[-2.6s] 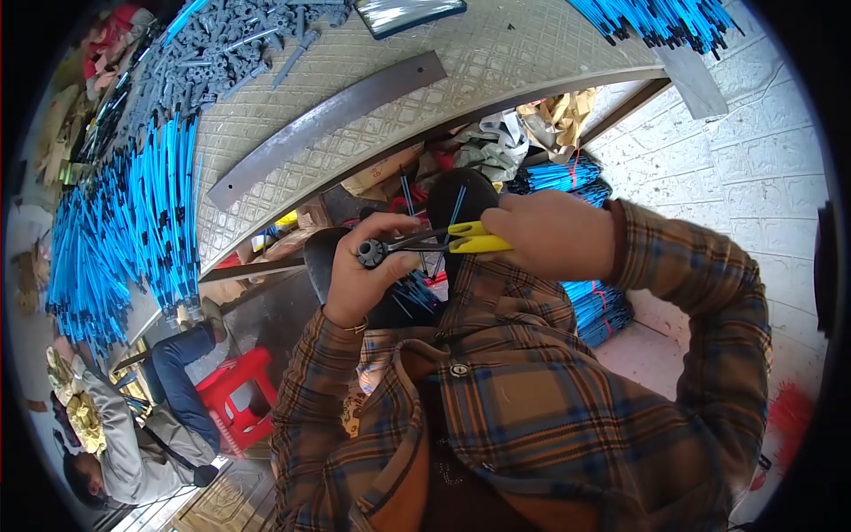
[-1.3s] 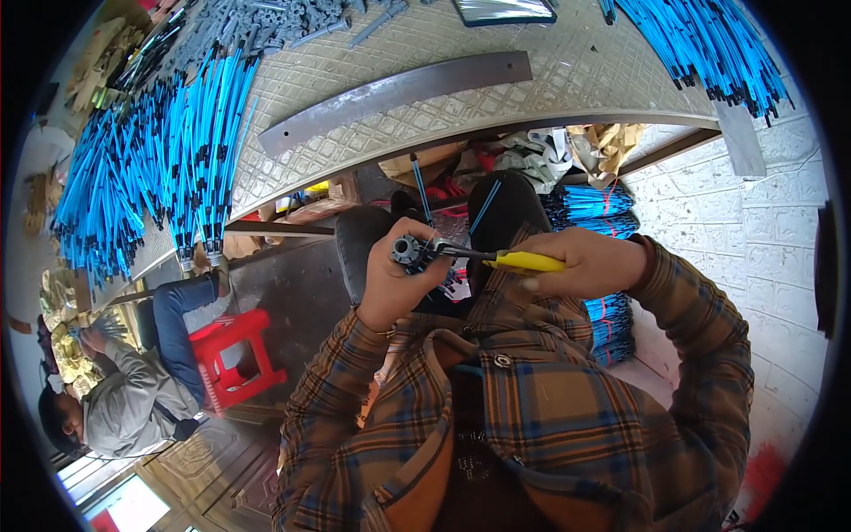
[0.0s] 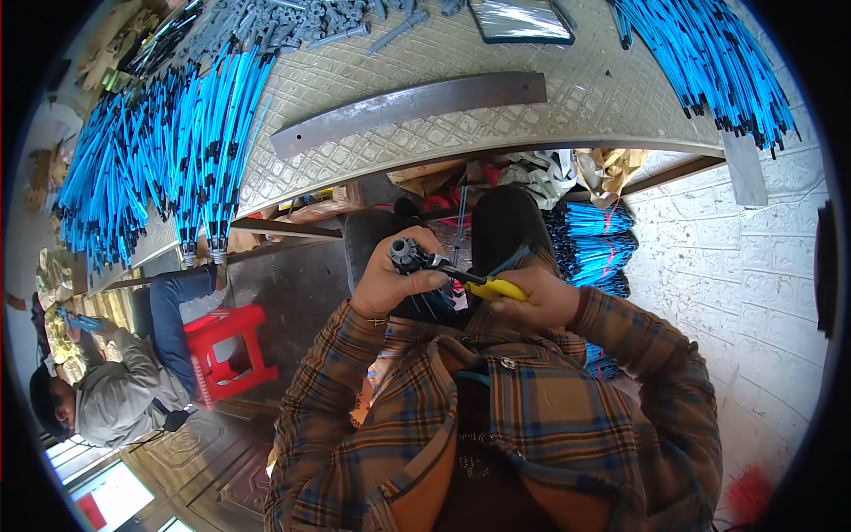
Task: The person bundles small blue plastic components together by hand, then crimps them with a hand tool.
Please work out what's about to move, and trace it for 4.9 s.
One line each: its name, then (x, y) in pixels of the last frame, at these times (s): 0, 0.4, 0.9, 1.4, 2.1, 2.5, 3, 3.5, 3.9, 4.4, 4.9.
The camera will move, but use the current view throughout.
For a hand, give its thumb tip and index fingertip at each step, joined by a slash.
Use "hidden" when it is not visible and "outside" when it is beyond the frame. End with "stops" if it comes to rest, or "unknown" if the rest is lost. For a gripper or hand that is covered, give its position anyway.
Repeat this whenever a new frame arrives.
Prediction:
yellow-handled pliers: (476, 283) (475, 279) (499, 304) (496, 286) (506, 262) (507, 285) (508, 291) (523, 267) (515, 283) (513, 282) (520, 270)
bundle of blue umbrella ribs: (428, 286) (427, 286) (438, 284) (440, 283) (444, 272) (447, 278) stops
left hand: (443, 282)/(436, 260) (441, 279)/(434, 255) (457, 313)/(462, 271) (448, 293)/(451, 256) (458, 275)/(456, 237) (462, 285)/(472, 244) (466, 287)/(474, 248) (470, 285)/(475, 241) (465, 296)/(475, 248) stops
right hand: (496, 309)/(488, 296) (500, 312)/(496, 300) (541, 316)/(505, 335) (527, 321)/(498, 299) (535, 302)/(519, 305) (535, 309)/(511, 327) (540, 316)/(508, 309) (538, 298)/(523, 260) (533, 302)/(524, 315) (538, 298)/(526, 318) (542, 301)/(530, 292)

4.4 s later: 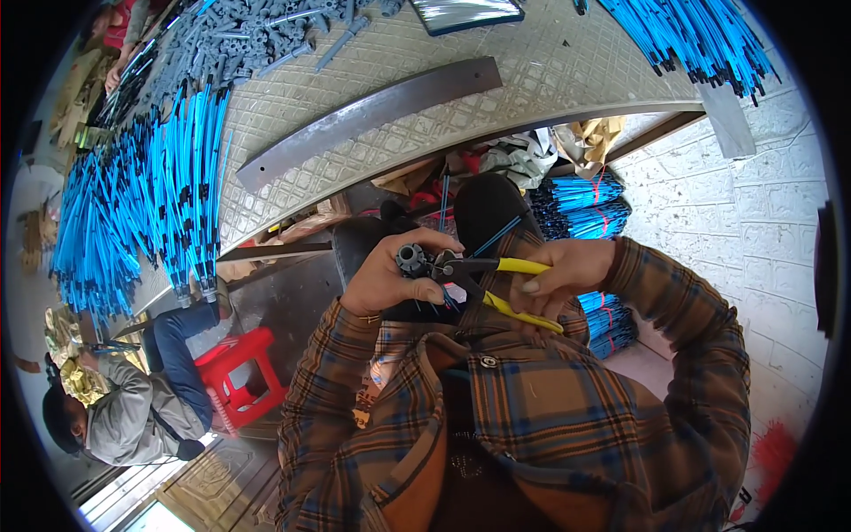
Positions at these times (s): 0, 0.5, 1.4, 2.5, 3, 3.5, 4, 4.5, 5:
yellow-handled pliers: (491, 281) (496, 269) (495, 282) (468, 268) (470, 263) (500, 259) (601, 86) (587, 49) (587, 49)
bundle of blue umbrella ribs: (428, 283) (429, 284) (429, 288) (423, 289) (422, 286) (443, 288) (478, 278) (335, 319) (367, 281)
left hand: (445, 308)/(455, 249) (449, 307)/(457, 252) (449, 302)/(451, 259) (435, 274)/(424, 242) (437, 272)/(428, 241) (459, 267)/(452, 234) (516, 250)/(523, 198) (272, 292)/(277, 240) (270, 265)/(281, 249)
right hand: (524, 289)/(516, 310) (527, 293)/(516, 284) (521, 304)/(518, 301) (489, 296)/(504, 273) (487, 292)/(503, 266) (519, 282)/(531, 260) (610, 131)/(616, 111) (536, 176)/(522, 132) (454, 270)/(428, 228)

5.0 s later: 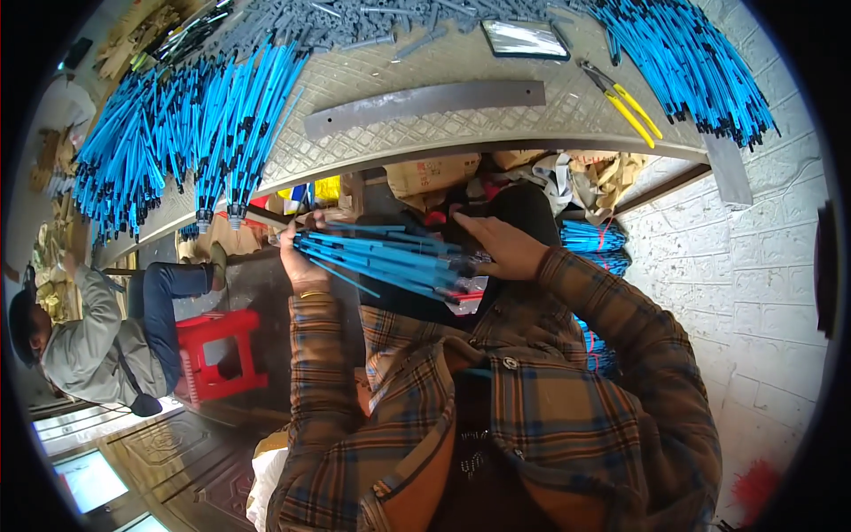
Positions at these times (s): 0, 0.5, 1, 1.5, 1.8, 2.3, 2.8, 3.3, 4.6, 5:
bundle of blue umbrella ribs: (386, 261) (425, 282) (434, 309) (410, 290) (419, 297) (434, 311) (444, 286) (472, 300) (428, 309) (433, 307)
gray plastic runner tube: (422, 43) (422, 43) (422, 43) (422, 43) (422, 43) (422, 43) (422, 43) (431, 44) (421, 297) (426, 289)
left hand: (293, 225)/(308, 215) (365, 242)/(382, 234) (407, 297)/(427, 300) (386, 268)/(408, 278) (399, 270)/(422, 279) (418, 288)/(437, 295) (426, 175)/(436, 175) (431, 55)/(427, 48) (410, 296)/(432, 277) (409, 315)/(433, 271)
right hand: (469, 267)/(454, 221) (448, 287)/(425, 240) (469, 315)/(442, 280) (474, 303)/(422, 243) (443, 314)/(409, 270) (445, 326)/(438, 319) (450, 293)/(436, 291) (476, 305)/(470, 302) (436, 325)/(418, 299) (440, 318)/(422, 290)

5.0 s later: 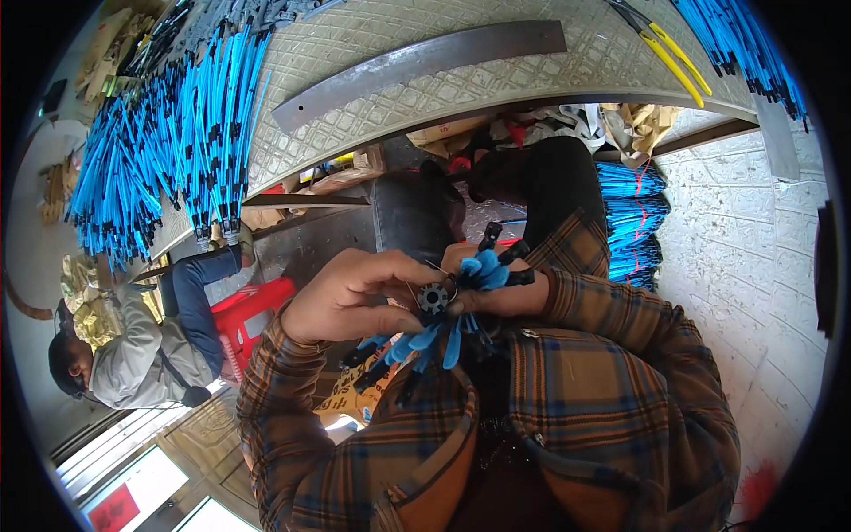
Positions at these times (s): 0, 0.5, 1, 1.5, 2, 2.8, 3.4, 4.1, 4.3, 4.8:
bundle of blue umbrella ribs: (443, 313) (456, 309) (459, 318) (462, 329) (468, 335) (373, 178) (383, 217) (400, 235) (411, 224) (506, 227)
gray plastic runner tube: (432, 298) (443, 298) (451, 308) (459, 321) (470, 332) (379, 181) (379, 221) (394, 236) (401, 232) (490, 232)
left hand: (414, 331)/(437, 280) (439, 319)/(440, 279) (439, 326)/(443, 289) (437, 341)/(433, 290) (443, 351)/(456, 307) (407, 226)/(340, 173) (398, 214)/(382, 202) (419, 236)/(403, 221) (425, 233)/(409, 218) (511, 233)/(507, 217)
right hand: (453, 319)/(433, 286) (462, 297)/(447, 280) (469, 307)/(444, 286) (476, 322)/(447, 307) (482, 328)/(446, 310) (397, 203)/(401, 162) (416, 284)/(402, 207) (438, 234)/(398, 207) (459, 224)/(418, 197) (530, 236)/(524, 214)

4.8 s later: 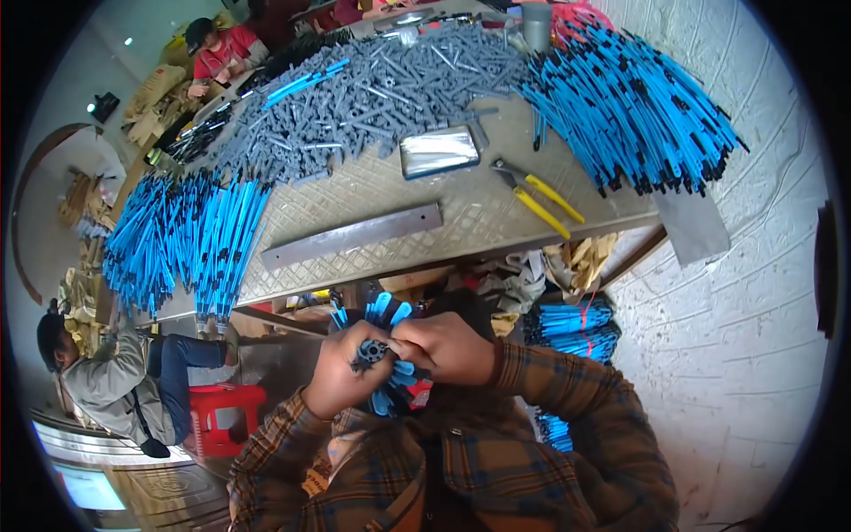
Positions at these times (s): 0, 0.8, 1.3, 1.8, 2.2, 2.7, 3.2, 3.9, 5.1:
yellow-handled pliers: (525, 188) (541, 186) (400, 356) (368, 362) (365, 352) (370, 366) (391, 382) (384, 389) (372, 378)
bundle of blue umbrella ribs: (382, 348) (352, 352) (335, 366) (329, 376) (325, 367) (310, 360) (328, 365) (331, 368) (331, 371)
gray plastic runner tube: (371, 351) (348, 360) (329, 369) (323, 380) (319, 371) (305, 361) (324, 363) (327, 368) (325, 370)
left hand: (389, 354)/(383, 342) (371, 370)/(365, 360) (350, 388)/(353, 361) (344, 400)/(349, 366) (340, 391)/(342, 360) (328, 382)/(332, 353) (343, 384)/(344, 357) (342, 394)/(348, 365) (341, 396)/(356, 364)
right hand: (397, 355)/(394, 341) (552, 203)/(565, 193) (444, 365)/(421, 344) (415, 352)/(401, 337) (406, 346)/(397, 335) (405, 391)/(385, 339) (418, 408)/(409, 380) (426, 414)/(405, 413) (406, 383)/(414, 402)

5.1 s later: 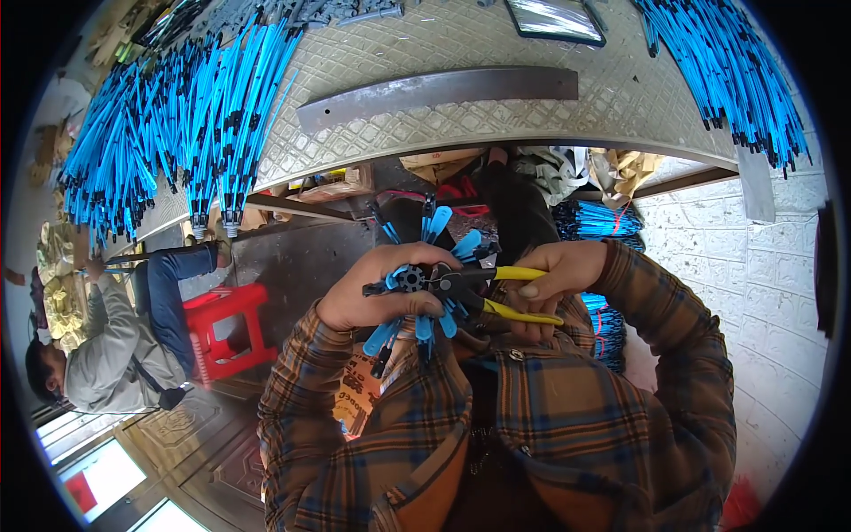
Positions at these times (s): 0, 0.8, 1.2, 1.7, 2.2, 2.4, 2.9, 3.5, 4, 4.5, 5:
yellow-handled pliers: (491, 289) (493, 284) (506, 263) (662, 103) (671, 105) (671, 105) (671, 105) (671, 105) (659, 100) stops
bundle of blue umbrella ribs: (420, 279) (412, 273) (429, 256) (410, 216) (413, 240) (422, 141) (100, 126) (216, 106) (197, 129) (173, 112) (173, 112)
gray plastic runner tube: (411, 278) (405, 274) (417, 257) (419, 218) hidden hidden hidden hidden hidden hidden hidden
left hand: (441, 316)/(453, 267) (432, 308)/(440, 270) (452, 293)/(461, 252) (438, 242)/(424, 194) (388, 236)/(356, 136) (296, 281)/(212, 188) (124, 166)/(119, 136) (224, 140)/(195, 133) (194, 164)/(176, 150) (194, 150)/(159, 123) (374, 112)/(371, 83)
right hand: (522, 292)/(519, 313) (516, 297)/(514, 305) (526, 293)/(528, 266) (683, 133)/(685, 110) (437, 288)/(409, 263) (422, 240)/(385, 206) (525, 173)/(494, 162) (580, 258)/(563, 247) (663, 99)/(668, 88) (679, 87)/(689, 86) (661, 40)/(665, 47)

